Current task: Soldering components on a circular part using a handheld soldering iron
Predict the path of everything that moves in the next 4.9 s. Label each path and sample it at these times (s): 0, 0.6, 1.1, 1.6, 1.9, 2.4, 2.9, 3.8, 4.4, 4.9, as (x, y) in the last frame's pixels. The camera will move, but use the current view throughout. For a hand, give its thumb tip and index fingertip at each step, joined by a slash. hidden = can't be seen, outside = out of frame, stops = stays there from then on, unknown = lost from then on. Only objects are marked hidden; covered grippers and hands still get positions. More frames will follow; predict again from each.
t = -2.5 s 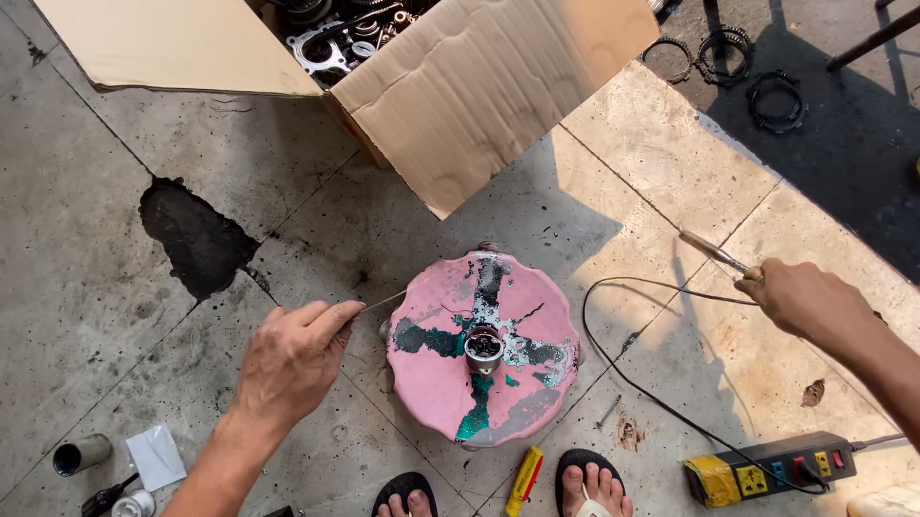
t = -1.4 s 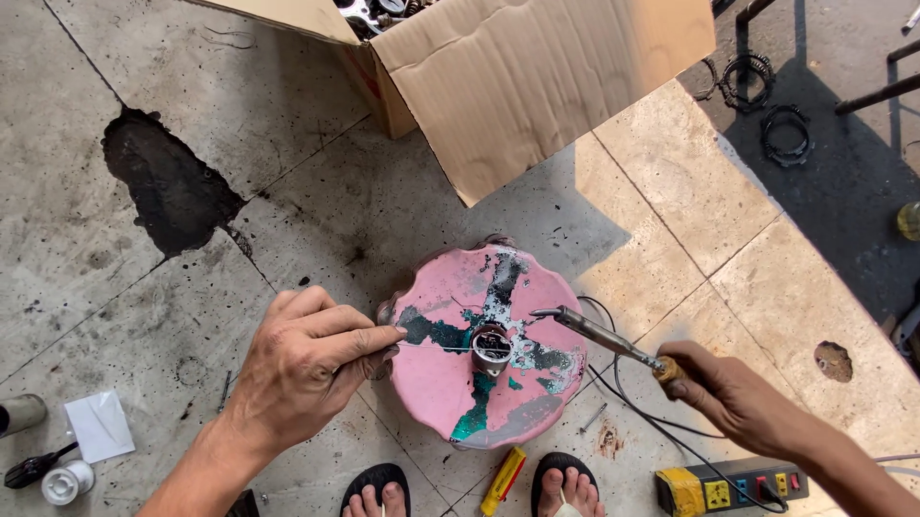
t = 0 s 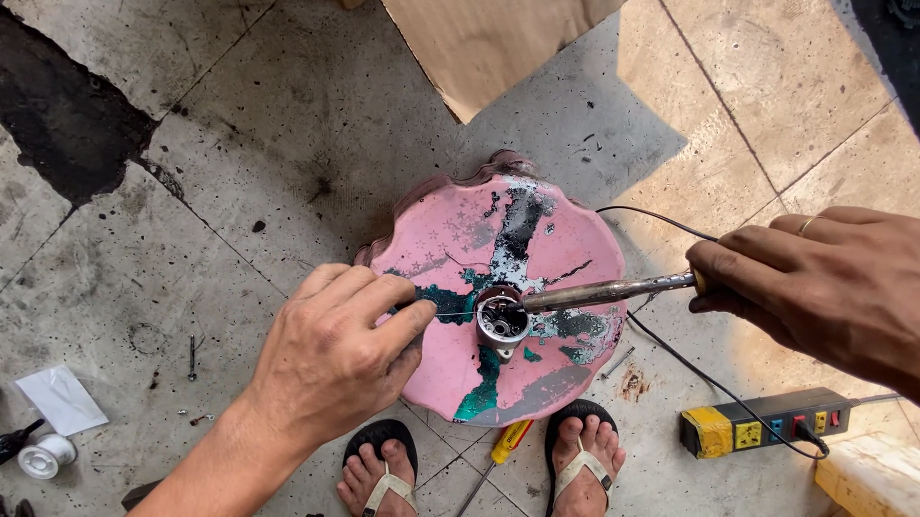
soldering iron with wooden handle: (644, 286) (645, 268) (691, 238) (691, 259) (688, 263) (675, 281) (671, 308) (653, 318) (665, 314) (682, 306)
thin solder wire: (443, 314) (448, 317) (479, 343) (506, 366) (512, 365) (522, 362) (502, 351) (462, 328) (464, 323) (468, 321)
small circular metal motor housing: (502, 319) (502, 319) (508, 313) (516, 320) (519, 331) (516, 322) (517, 318) (511, 329) stops
left hand: (412, 327)/(424, 312) (421, 326)/(425, 320) (493, 347)/(500, 317) (499, 358)/(519, 328) (498, 362)/(522, 349) (503, 371)/(515, 339) (510, 338)/(516, 330) (436, 330)/(448, 322) (443, 325)/(440, 326) (449, 323)/(442, 326)
right hand: (715, 314)/(701, 254) (724, 286)/(674, 227) (772, 253)/(756, 212) (765, 274)/(748, 233) (761, 279)/(744, 238) (748, 297)/(724, 254) (755, 333)/(735, 285) (742, 345)/(714, 290) (744, 341)/(727, 289) (766, 333)/(745, 281)

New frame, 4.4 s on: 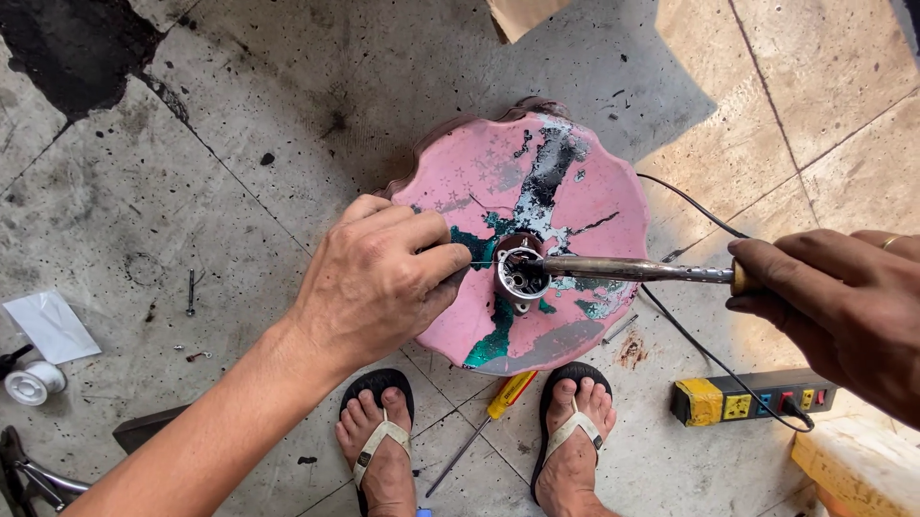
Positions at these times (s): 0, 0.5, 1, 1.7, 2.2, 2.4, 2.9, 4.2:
soldering iron with wooden handle: (673, 273) (690, 267) stops
left hand: (454, 263)/(452, 264) (461, 262)/(453, 264) (458, 266)/(463, 251) stops
right hand: (750, 301)/(739, 250) (772, 294)/(759, 241) (778, 288)/(760, 239) (783, 288)/(769, 238) stops

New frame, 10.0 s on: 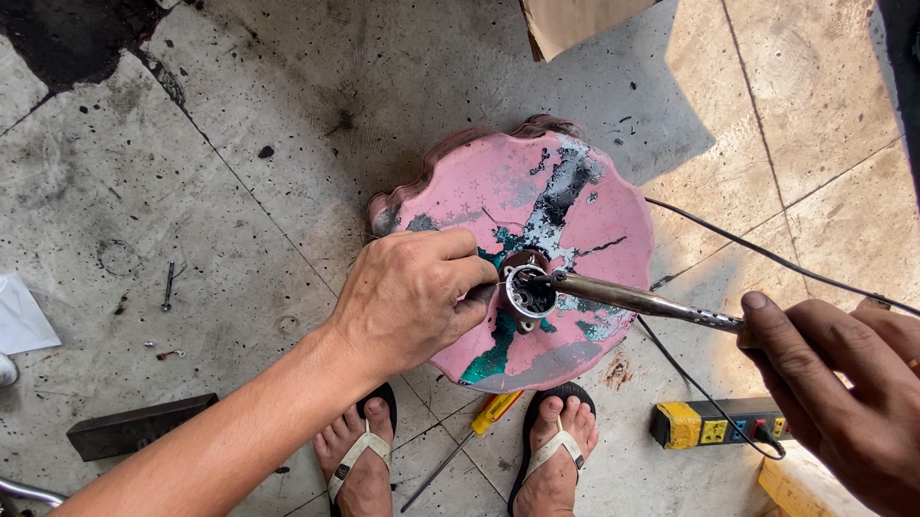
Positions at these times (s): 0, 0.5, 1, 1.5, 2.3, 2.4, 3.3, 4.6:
left hand: (479, 292)/(483, 280) (483, 293)/(484, 283) (487, 293)/(483, 282) (490, 293)/(482, 287) (495, 291)/(487, 286) (496, 289)/(484, 286) (493, 293)/(485, 290) (509, 295)/(503, 264)

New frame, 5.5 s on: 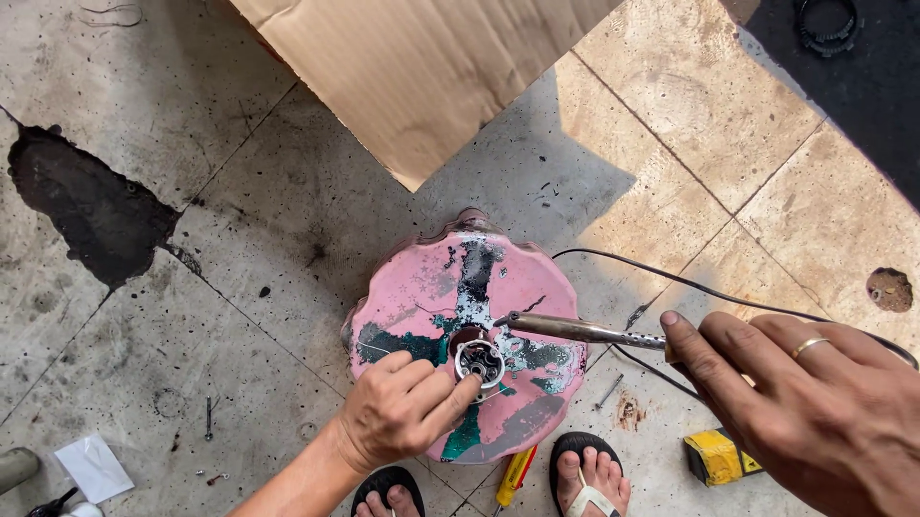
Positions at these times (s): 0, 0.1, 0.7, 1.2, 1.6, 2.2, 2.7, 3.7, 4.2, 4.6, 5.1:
soldering iron with wooden handle: (618, 337) (619, 339) (614, 347) (612, 350) (609, 349) (614, 351) (615, 354) (486, 387) (433, 446) (508, 459) (572, 389)
thin solder wire: (374, 348) (374, 350) hidden hidden hidden (487, 390) (490, 394) (432, 424) outside outside (439, 426)
small circular metal motor housing: (480, 363) (481, 363) (472, 354) (471, 354) (471, 346) (471, 363) stops
left hand: (467, 384)/(478, 373) (463, 384)/(477, 374) (462, 377)/(477, 364) (458, 376)/(476, 359) (463, 391)/(462, 355) (457, 386)/(472, 373) (465, 387)/(474, 373) (424, 433)/(434, 420) outside outside/(138, 490) (400, 424)/(407, 415)
right hand: (716, 381)/(677, 318) (714, 381)/(677, 320) (690, 392)/(670, 327) (687, 396)/(668, 336) (700, 403)/(663, 334) (701, 403)/(666, 338) (685, 396)/(668, 341) (538, 479)/(526, 420) (479, 512)/outside outside (577, 449)/(598, 441)

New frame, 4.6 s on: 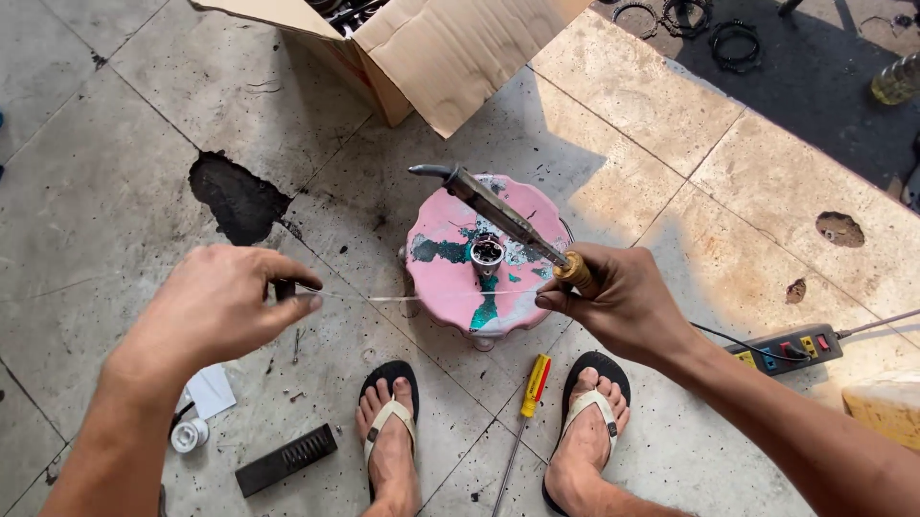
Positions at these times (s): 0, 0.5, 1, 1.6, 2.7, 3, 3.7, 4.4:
soldering iron with wooden handle: (529, 237) (576, 244) (618, 273) (596, 279) (587, 275) stops
thin solder wire: (417, 297) (485, 285) (460, 266) (464, 272) (470, 270) stops
left hand: (297, 304)/(302, 288) (457, 287)/(462, 287) (438, 274)/(443, 262) (449, 283)/(451, 273) (459, 280)/(458, 272) stops
right hand: (531, 300)/(546, 297) (587, 289)/(601, 281) (649, 293)/(675, 280) (629, 299)/(648, 270) (623, 293)/(655, 275) stops

